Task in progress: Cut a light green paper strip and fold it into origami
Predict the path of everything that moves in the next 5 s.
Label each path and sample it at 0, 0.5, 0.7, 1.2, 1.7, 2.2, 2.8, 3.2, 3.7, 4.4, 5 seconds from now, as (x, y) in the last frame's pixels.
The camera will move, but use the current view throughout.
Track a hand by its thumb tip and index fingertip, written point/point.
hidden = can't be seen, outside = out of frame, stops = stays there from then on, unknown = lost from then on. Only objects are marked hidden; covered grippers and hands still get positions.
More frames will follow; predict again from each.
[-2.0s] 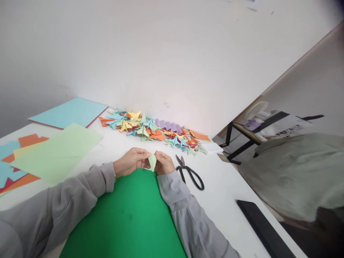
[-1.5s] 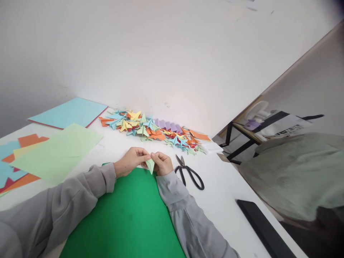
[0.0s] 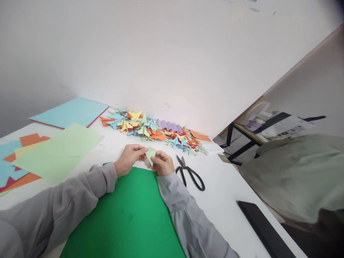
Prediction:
light green folded origami paper: (150, 155) (151, 155) (150, 159) (154, 159) (153, 158) (155, 159) (153, 159) (152, 158) (150, 160) (146, 161) (145, 163)
left hand: (149, 149)/(148, 152) (150, 152)/(150, 149) (151, 152)/(151, 151) (152, 153)/(149, 159) (150, 152)/(152, 148) (154, 167)/(154, 154) (153, 165)/(146, 160) (148, 160)/(148, 155) (149, 157)/(148, 156) (144, 155)/(147, 156) (145, 155)/(148, 156)
right hand: (151, 157)/(152, 154) (152, 155)/(153, 149) (153, 154)/(154, 153) (156, 153)/(157, 152) (156, 151)/(156, 154) (157, 150)/(158, 155) (156, 152)/(160, 158) (155, 153)/(157, 151) (154, 155)/(151, 153) (151, 159)/(153, 160) (153, 162)/(149, 161)

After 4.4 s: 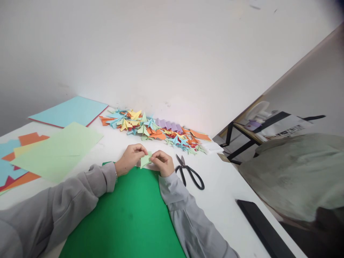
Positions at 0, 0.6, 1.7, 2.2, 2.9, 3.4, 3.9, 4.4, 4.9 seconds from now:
light green folded origami paper: (146, 160) (145, 163) (151, 158) (150, 157) (150, 158) (150, 153) stops
left hand: (144, 154)/(147, 155) (145, 154)/(148, 155) (150, 153)/(149, 154) (150, 151)/(149, 154) (149, 160)/(154, 153) (147, 153)/(150, 147) (150, 155)/(152, 142) (145, 152)/(152, 148) (145, 153)/(150, 149)
right hand: (150, 158)/(153, 159) (153, 162)/(149, 160) (153, 156)/(151, 154) (154, 151)/(152, 155) (154, 152)/(152, 153) (152, 155)/(153, 145) (152, 155)/(152, 152) stops

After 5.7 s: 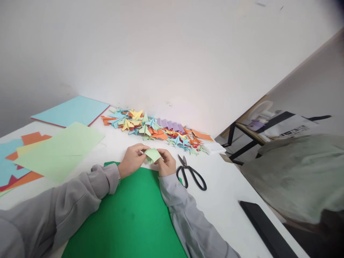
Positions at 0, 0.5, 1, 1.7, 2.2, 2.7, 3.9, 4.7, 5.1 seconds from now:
light green folded origami paper: (153, 155) (153, 154) (154, 155) (152, 159) (151, 161) (150, 158) stops
left hand: (146, 154)/(152, 150) (145, 153)/(153, 149) (146, 154)/(153, 150) (152, 151)/(154, 154) (155, 156)/(154, 153) (153, 152)/(149, 159) (149, 147)/(151, 154) (151, 148)/(153, 154) (152, 149)/(154, 154)
right hand: (156, 155)/(155, 151) (156, 154)/(155, 152) (155, 155)/(155, 151) (155, 155)/(155, 158) (152, 157)/(155, 160) (150, 157)/(153, 162) (150, 155)/(151, 159) (151, 154)/(150, 154) (151, 154)/(150, 155)

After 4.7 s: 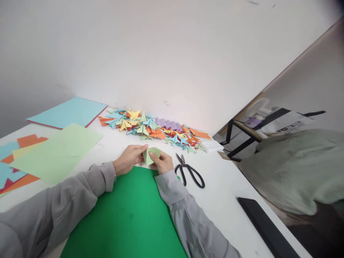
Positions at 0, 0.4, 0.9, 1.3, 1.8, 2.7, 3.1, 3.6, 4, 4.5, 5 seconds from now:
left hand: (149, 146)/(152, 152) (150, 147)/(153, 153) (152, 150)/(153, 153) (152, 154)/(153, 153) (151, 154)/(151, 150) (149, 154)/(152, 152) (154, 159)/(157, 152) (154, 159)/(155, 156) (148, 156)/(155, 154) (144, 153)/(152, 152) (145, 153)/(150, 153)
right hand: (150, 152)/(149, 152) (150, 152)/(149, 153) (150, 152)/(150, 153) (150, 152)/(151, 155) (151, 152)/(150, 154) (149, 154)/(151, 154) (150, 157)/(150, 152) (148, 160)/(148, 154) (149, 157)/(148, 153) (145, 155)/(145, 156) (146, 154)/(146, 155)

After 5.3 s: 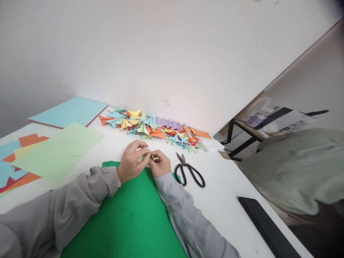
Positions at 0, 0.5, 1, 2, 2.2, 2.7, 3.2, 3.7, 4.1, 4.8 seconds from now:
light green folded origami paper: (152, 157) (150, 163) (149, 165) (150, 161) (152, 161) (152, 161) (152, 161) (149, 165) stops
left hand: (148, 155)/(152, 153) (154, 159)/(158, 152) (157, 164)/(162, 161) (153, 157)/(158, 151) (153, 156)/(156, 151) (152, 157)/(155, 151) (152, 155)/(156, 153) (153, 157)/(155, 158) (154, 158)/(156, 160) (152, 154)/(157, 157)
right hand: (148, 155)/(147, 157) (148, 158)/(149, 155) (146, 162)/(146, 157) (148, 157)/(148, 157) (150, 155)/(151, 155) (150, 156)/(151, 155) (149, 156)/(151, 156) (146, 160)/(149, 162) stops

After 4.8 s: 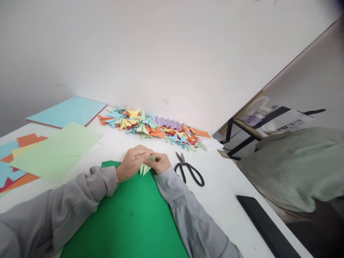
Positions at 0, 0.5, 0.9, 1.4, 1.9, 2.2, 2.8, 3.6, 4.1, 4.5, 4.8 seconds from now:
light green folded origami paper: (146, 165) (146, 164) (151, 159) (149, 153) (147, 153) (147, 154) (147, 155) (146, 162) stops
left hand: (151, 153)/(156, 156) (149, 152)/(153, 153) (150, 153)/(154, 152) (150, 150)/(150, 148) (151, 152)/(152, 149) (151, 153)/(151, 150) (151, 152)/(152, 149) (152, 154)/(149, 157) stops
right hand: (143, 160)/(145, 162) (142, 160)/(146, 162) (150, 154)/(149, 154) (155, 151)/(152, 150) (152, 153)/(151, 150) (149, 154)/(150, 153) (151, 154)/(151, 153) (147, 157)/(150, 160) stops

